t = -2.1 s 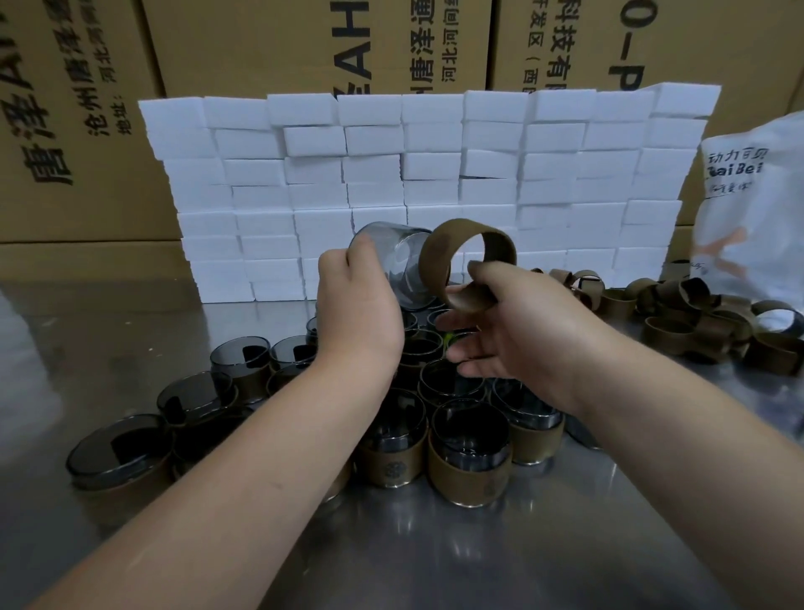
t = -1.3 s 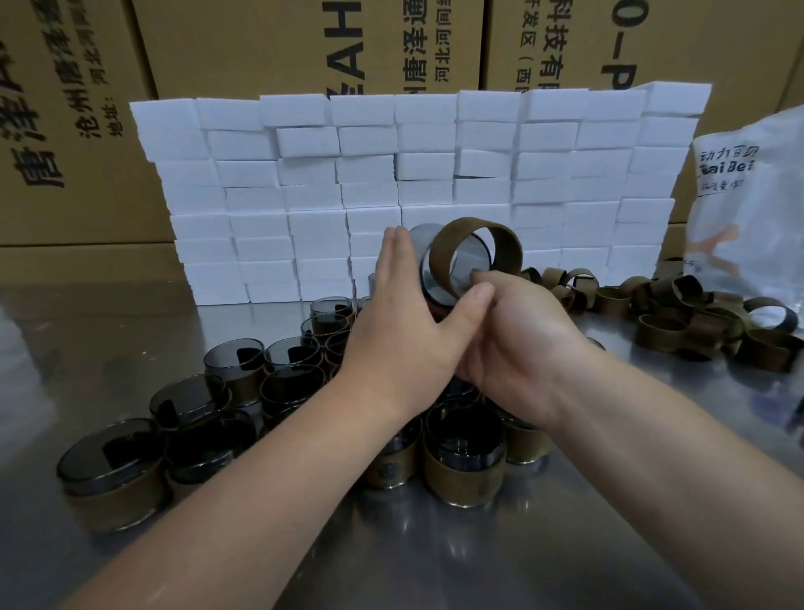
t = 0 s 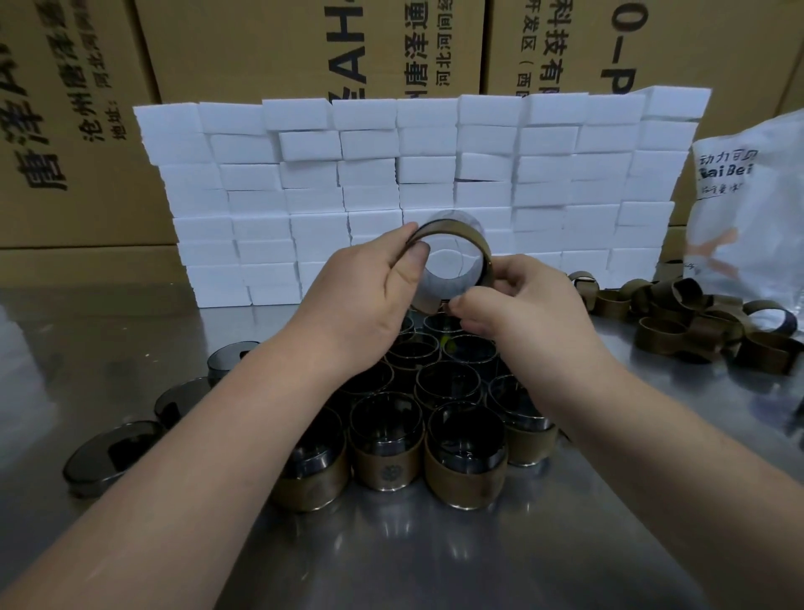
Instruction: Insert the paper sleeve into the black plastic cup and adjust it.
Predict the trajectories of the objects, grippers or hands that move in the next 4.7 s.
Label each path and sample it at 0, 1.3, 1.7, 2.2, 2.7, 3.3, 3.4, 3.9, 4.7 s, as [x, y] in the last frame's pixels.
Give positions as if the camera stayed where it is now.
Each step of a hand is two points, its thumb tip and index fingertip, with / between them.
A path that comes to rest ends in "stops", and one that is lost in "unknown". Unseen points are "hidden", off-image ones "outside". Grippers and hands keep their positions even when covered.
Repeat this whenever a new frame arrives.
smoky black translucent cup: [448, 255] [436, 254] [457, 281] [471, 317] [471, 323] [474, 327] stops
brown paper sleeve: [450, 262] [439, 258] [462, 279] [471, 322] [471, 330] stops
left hand: [424, 239]/[433, 223] [419, 233]/[406, 229] [438, 240]/[451, 235] [460, 271]/[505, 291] [445, 245]/[472, 302] [453, 254]/[437, 298] [455, 253]/[433, 297] [460, 246]/[448, 301] [457, 226]/[446, 295]
right hand: [447, 303]/[447, 271] [437, 291]/[436, 268] [520, 194]/[458, 237] [499, 232]/[452, 267] [506, 251]/[452, 280] [496, 249]/[485, 312] [490, 249]/[499, 320] stops

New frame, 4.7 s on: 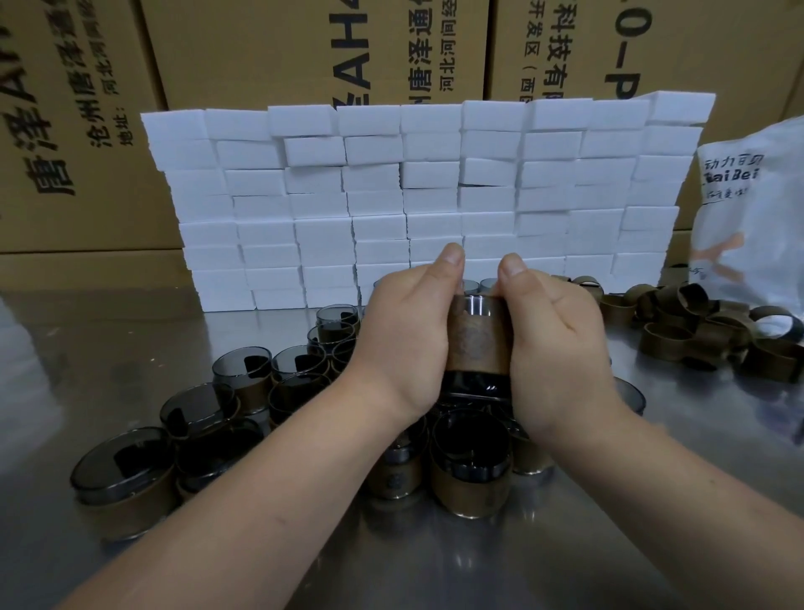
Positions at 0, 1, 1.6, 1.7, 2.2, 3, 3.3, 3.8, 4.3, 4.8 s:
smoky black translucent cup: [479, 342] [484, 354] [501, 325] [497, 329] [351, 254] [293, 330] [293, 330] [288, 337] [285, 343] hidden
brown paper sleeve: [479, 343] [484, 358] [506, 336] [504, 338] [361, 260] hidden hidden hidden hidden hidden
left hand: [462, 234]/[451, 304] [464, 253]/[461, 334] [535, 315]/[506, 311] [522, 316]/[499, 307] [357, 235]/[337, 258] [299, 324]/[273, 337] [302, 328]/[279, 340] [297, 335]/[271, 343] [312, 318]/[276, 330] [349, 290]/[352, 286]
right hand: [500, 256]/[504, 333] [518, 242]/[497, 341] [543, 212]/[512, 281] [534, 221]/[510, 301] [496, 240]/[473, 257] [481, 262]/[462, 273] [469, 273]/[453, 277] [472, 281]/[461, 291] [551, 249]/[535, 261] [614, 344]/[627, 289]

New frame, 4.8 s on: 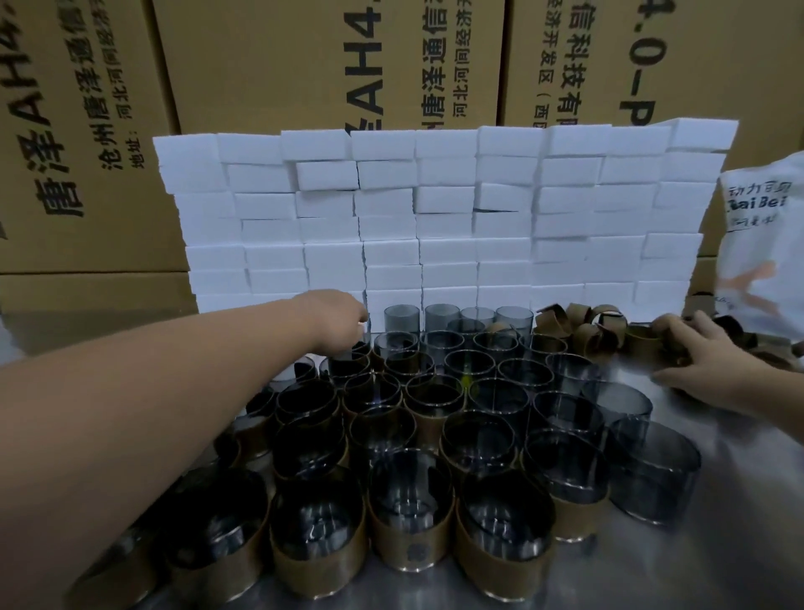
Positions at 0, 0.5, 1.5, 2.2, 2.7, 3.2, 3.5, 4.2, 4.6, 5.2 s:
smoky black translucent cup: [402, 319] [402, 319] [411, 331] [401, 223] hidden hidden hidden hidden hidden hidden
brown paper sleeve: hidden hidden [637, 331] [531, 235] [466, 304] [502, 302] [480, 302] [485, 279] [481, 274] [480, 240]
left hand: [360, 318]/[363, 313] [376, 317]/[400, 294] [413, 322]/[404, 330] [361, 231]/[379, 233] [371, 304]/[385, 294] [504, 319]/[431, 243] [444, 316]/[427, 235] [423, 259]/[449, 231] [418, 254]/[440, 231] [435, 231]/[429, 199]
right hand: [645, 380]/[655, 320] [608, 354]/[579, 300] [649, 314]/[655, 317] [543, 210]/[519, 229] [452, 333]/[421, 299] [487, 325]/[501, 292] [463, 337]/[452, 305] [497, 345]/[464, 307] [494, 329]/[463, 294] [487, 255]/[479, 232]

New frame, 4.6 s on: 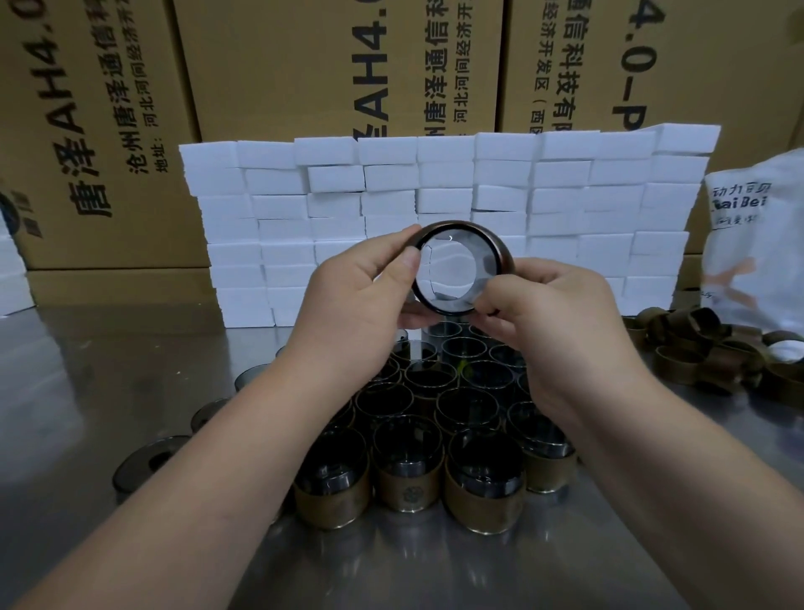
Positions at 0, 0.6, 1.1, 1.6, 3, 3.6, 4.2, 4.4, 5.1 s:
smoky black translucent cup: [455, 267] [457, 240] [455, 245] [458, 263] [469, 354] [471, 356] [487, 324] [436, 256] [392, 304]
brown paper sleeve: [462, 265] [460, 237] [458, 243] [459, 262] [469, 359] [471, 359] [492, 333] [445, 269] [395, 310]
left hand: [412, 249]/[431, 231] [422, 231]/[421, 204] [414, 233]/[448, 242] [408, 212]/[461, 256] [448, 274]/[430, 335] [449, 268]/[420, 336] [493, 329]/[490, 295] [456, 278]/[429, 275] [392, 293]/[387, 302]
right hand: [470, 308]/[446, 281] [463, 249]/[462, 231] [502, 215]/[442, 258] [499, 242]/[461, 255] [500, 248]/[488, 330] [500, 247]/[480, 323] [526, 223]/[507, 303] [544, 225]/[510, 244] [612, 297]/[606, 295]

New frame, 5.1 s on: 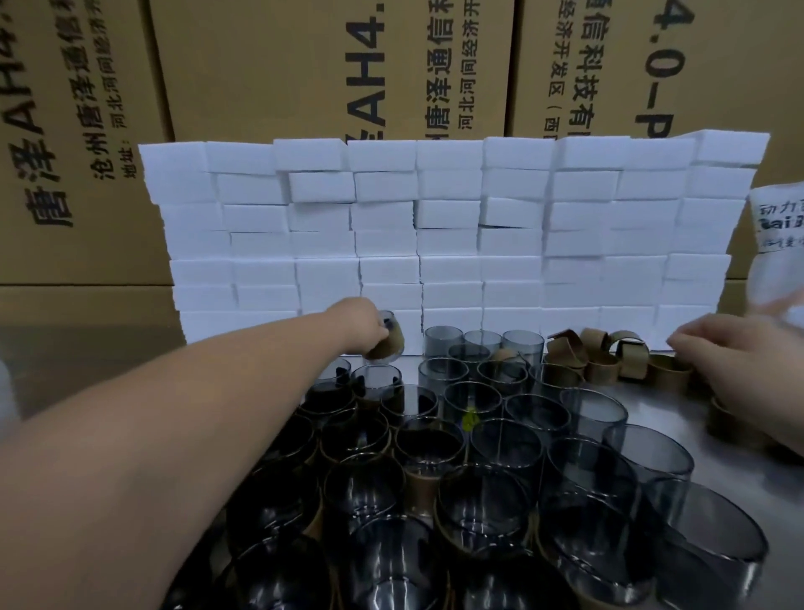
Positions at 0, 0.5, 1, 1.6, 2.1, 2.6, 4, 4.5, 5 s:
smoky black translucent cup: [383, 336] [279, 433] stops
brown paper sleeve: [387, 343] [297, 422] [297, 422] [297, 422] [297, 422] [297, 422] [297, 422] [297, 422] hidden
smoky black translucent cup: [443, 374] [443, 374] [446, 370] [386, 296] [409, 295] [458, 349] [461, 305] [467, 321] [466, 323]
brown paper sleeve: hidden hidden [557, 347] [624, 248] [569, 340] [592, 282] [529, 348] [494, 364] [462, 343]
left hand: [384, 322]/[378, 332] [424, 334]/[423, 334] [444, 367]/[431, 370] [367, 323]/[389, 312] [354, 312]/[379, 286] [436, 294]/[420, 271] [478, 319]/[449, 190] [460, 354]/[401, 232] [406, 325]/[403, 233]
right hand: [670, 339]/[658, 335] [651, 372]/[645, 341] [557, 350]/[565, 354] [626, 232]/[600, 263] [524, 314]/[523, 285] [597, 272]/[541, 381] [463, 350]/[425, 349] [466, 394]/[430, 364] [456, 400]/[446, 314]

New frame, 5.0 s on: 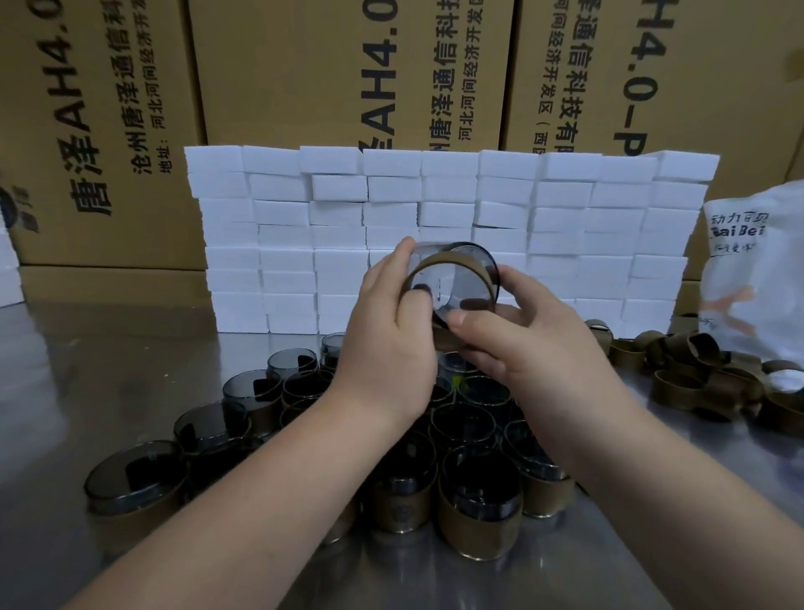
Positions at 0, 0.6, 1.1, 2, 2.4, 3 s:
smoky black translucent cup: [452, 283] [449, 275] [459, 282] [457, 302] stops
brown paper sleeve: [450, 297] [460, 288] [465, 291] [463, 301] [462, 302] [461, 309]
left hand: [416, 283]/[413, 228] [449, 254]/[417, 217] [454, 255]/[440, 213] [447, 261]/[449, 240] [448, 258]/[457, 266] [440, 262]/[461, 268]
right hand: [444, 322]/[440, 278] [461, 312]/[455, 263] [469, 320]/[462, 276] [480, 336]/[469, 295] [478, 336]/[470, 300] [476, 336]/[482, 309]

